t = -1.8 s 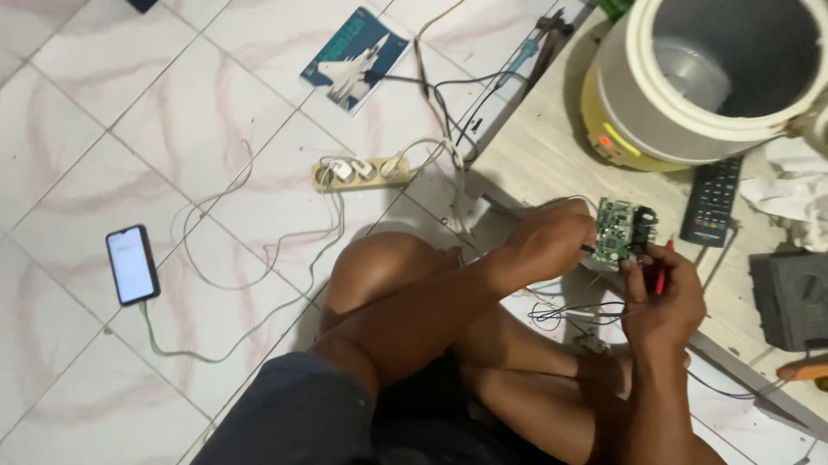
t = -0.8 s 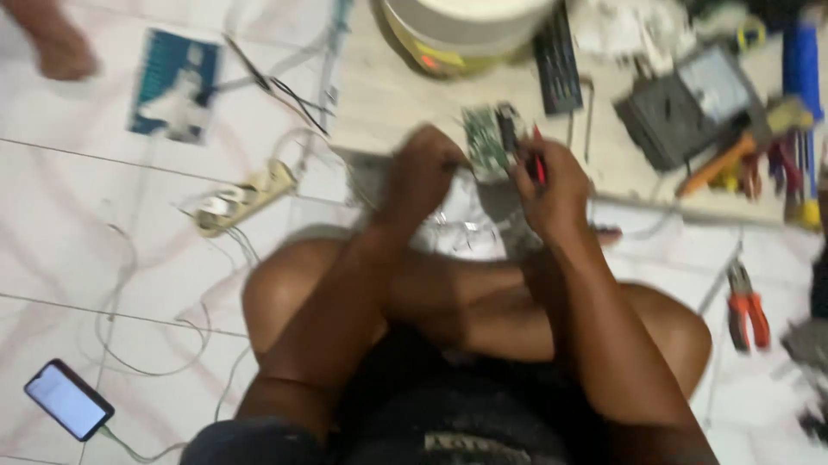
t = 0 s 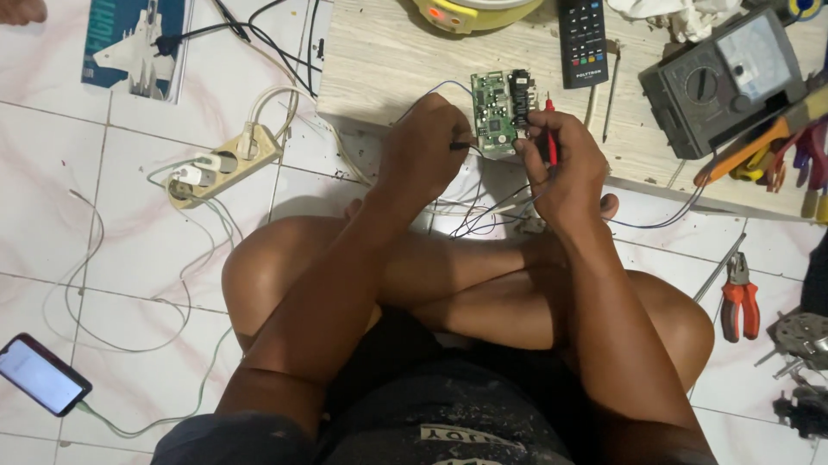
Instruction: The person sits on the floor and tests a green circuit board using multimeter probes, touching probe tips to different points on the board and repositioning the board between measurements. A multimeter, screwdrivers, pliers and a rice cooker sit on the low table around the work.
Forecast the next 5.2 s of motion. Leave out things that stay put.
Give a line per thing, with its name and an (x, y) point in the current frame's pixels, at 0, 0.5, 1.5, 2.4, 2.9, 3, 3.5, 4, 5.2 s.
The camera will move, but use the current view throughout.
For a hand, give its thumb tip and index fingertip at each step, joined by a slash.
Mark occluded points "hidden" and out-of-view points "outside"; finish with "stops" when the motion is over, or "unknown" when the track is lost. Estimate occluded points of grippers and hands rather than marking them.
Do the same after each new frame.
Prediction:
green circuit board: (503, 110) (496, 104) (504, 97) (496, 92) (492, 104) (493, 106) (492, 105) (494, 108) (497, 117)
red multimeter probe: (551, 137) (551, 111) (547, 144) (536, 149) (539, 148) stops
black multimeter probe: (458, 146) (464, 150) (472, 147) (477, 148) (474, 141) (470, 137) (470, 137) (463, 131) (459, 125)
left hand: (465, 138)/(464, 134) (472, 139)/(473, 132) (497, 131)/(495, 125) (499, 134)/(497, 120) (500, 135)/(487, 120) (495, 129)/(485, 120) (496, 131)/(478, 122) (497, 122)/(470, 115) (481, 125)/(460, 122)
right hand: (517, 140)/(531, 121) (494, 152)/(529, 112) (526, 135)/(528, 135) (513, 139)/(520, 135) (517, 136)/(523, 140) (516, 137)/(521, 140) (518, 137)/(524, 140) (516, 137)/(520, 136) (520, 140)/(525, 134)

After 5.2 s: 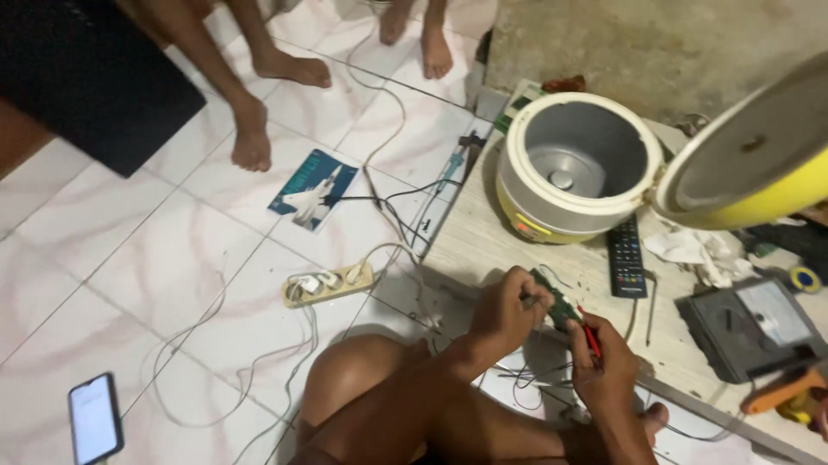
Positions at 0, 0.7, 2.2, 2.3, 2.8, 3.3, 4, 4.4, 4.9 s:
green circuit board: (558, 302) (573, 292) (566, 294) stops
red multimeter probe: (591, 340) (608, 343) (590, 335) (598, 337) (602, 346) (591, 345) stops
black multimeter probe: (529, 300) (557, 314) (527, 308) (519, 296) (531, 297) (531, 295) (538, 296) stops
left hand: (545, 304)/(531, 297) (566, 319)/(571, 311) (553, 307)/(552, 291) (546, 292)/(544, 279) (520, 270)/(547, 287) (552, 300)/(557, 292) (556, 305)/(557, 304) stops
right hand: (575, 324)/(579, 320) (587, 326)/(596, 323) (569, 330)/(573, 319) (583, 330)/(584, 316) (582, 328)/(582, 316) (569, 333)/(571, 329) (562, 332)/(565, 330) (563, 333)/(564, 329) (577, 336)/(572, 331)

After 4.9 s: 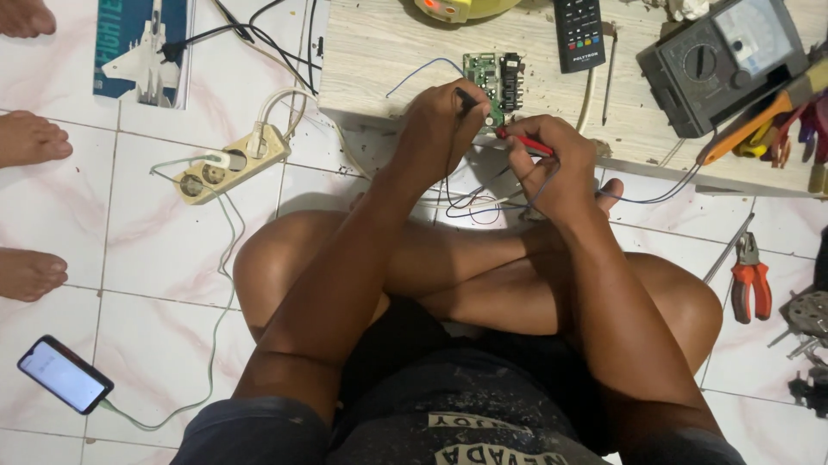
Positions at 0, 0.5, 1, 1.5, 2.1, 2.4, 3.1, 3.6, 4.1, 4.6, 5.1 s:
left hand: (487, 104)/(484, 110) (486, 105)/(484, 109) (489, 105)/(484, 102) (485, 108)/(488, 101) (485, 109)/(486, 101) (486, 109)/(487, 102) (485, 110)/(486, 108) (485, 106)/(484, 109) (484, 105)/(483, 112) (475, 94)/(474, 96) (477, 98)/(478, 100)
right hand: (515, 139)/(510, 134) (517, 141)/(511, 134) (518, 136)/(517, 123) (500, 139)/(502, 132) (508, 137)/(508, 130) (513, 135)/(511, 130) (504, 138)/(504, 132) (513, 135)/(514, 135) (524, 129)/(523, 128) (517, 134)/(516, 124) (512, 127)/(507, 113)

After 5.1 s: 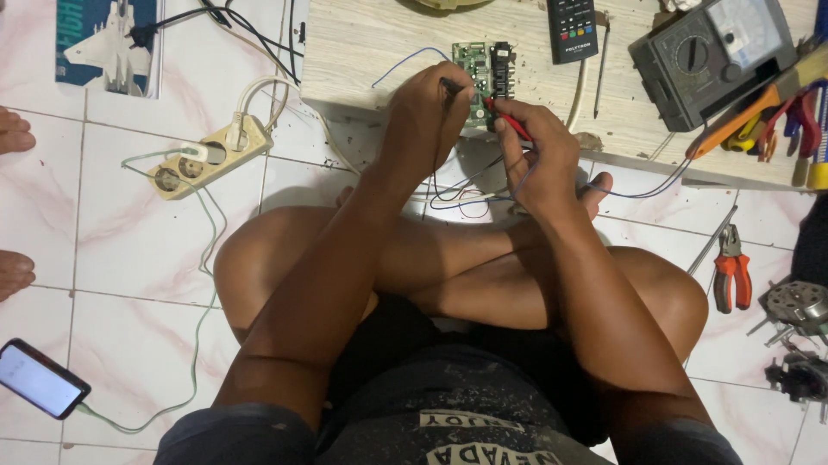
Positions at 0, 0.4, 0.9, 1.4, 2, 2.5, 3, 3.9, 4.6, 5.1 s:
right hand: (504, 119)/(499, 105) (505, 123)/(496, 113) (509, 126)/(500, 114) (510, 120)/(500, 106) (505, 126)/(495, 111) (508, 128)/(497, 118) (512, 126)/(500, 118) (512, 122)/(504, 113) (522, 120)/(512, 112) unknown

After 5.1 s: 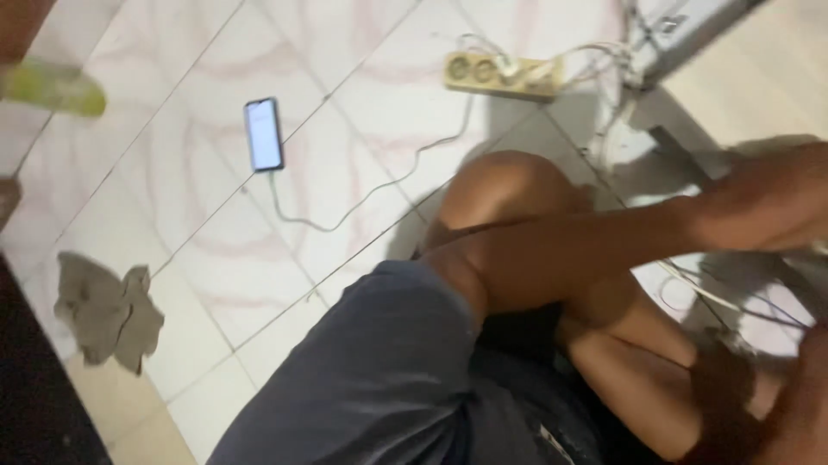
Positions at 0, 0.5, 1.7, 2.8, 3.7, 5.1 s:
left hand: outside/(825, 199) (813, 194)/(784, 206) outside outside outside outside

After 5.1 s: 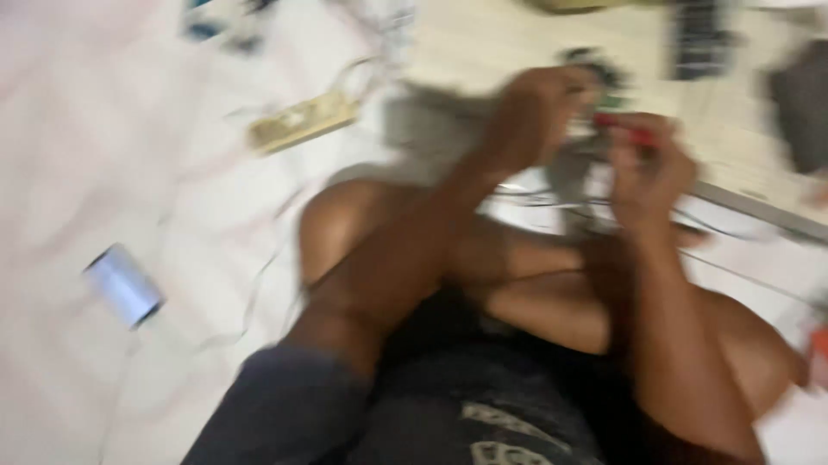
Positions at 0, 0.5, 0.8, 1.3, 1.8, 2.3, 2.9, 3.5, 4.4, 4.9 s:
red multimeter probe: (630, 130) (638, 128) (643, 126) (653, 123) (645, 123) (649, 125) (648, 126) (653, 123) stops
left hand: (591, 96)/(596, 88) (546, 99)/(535, 158) (570, 81)/(571, 91) (595, 88)/(599, 86) (606, 82)/(602, 85) stops

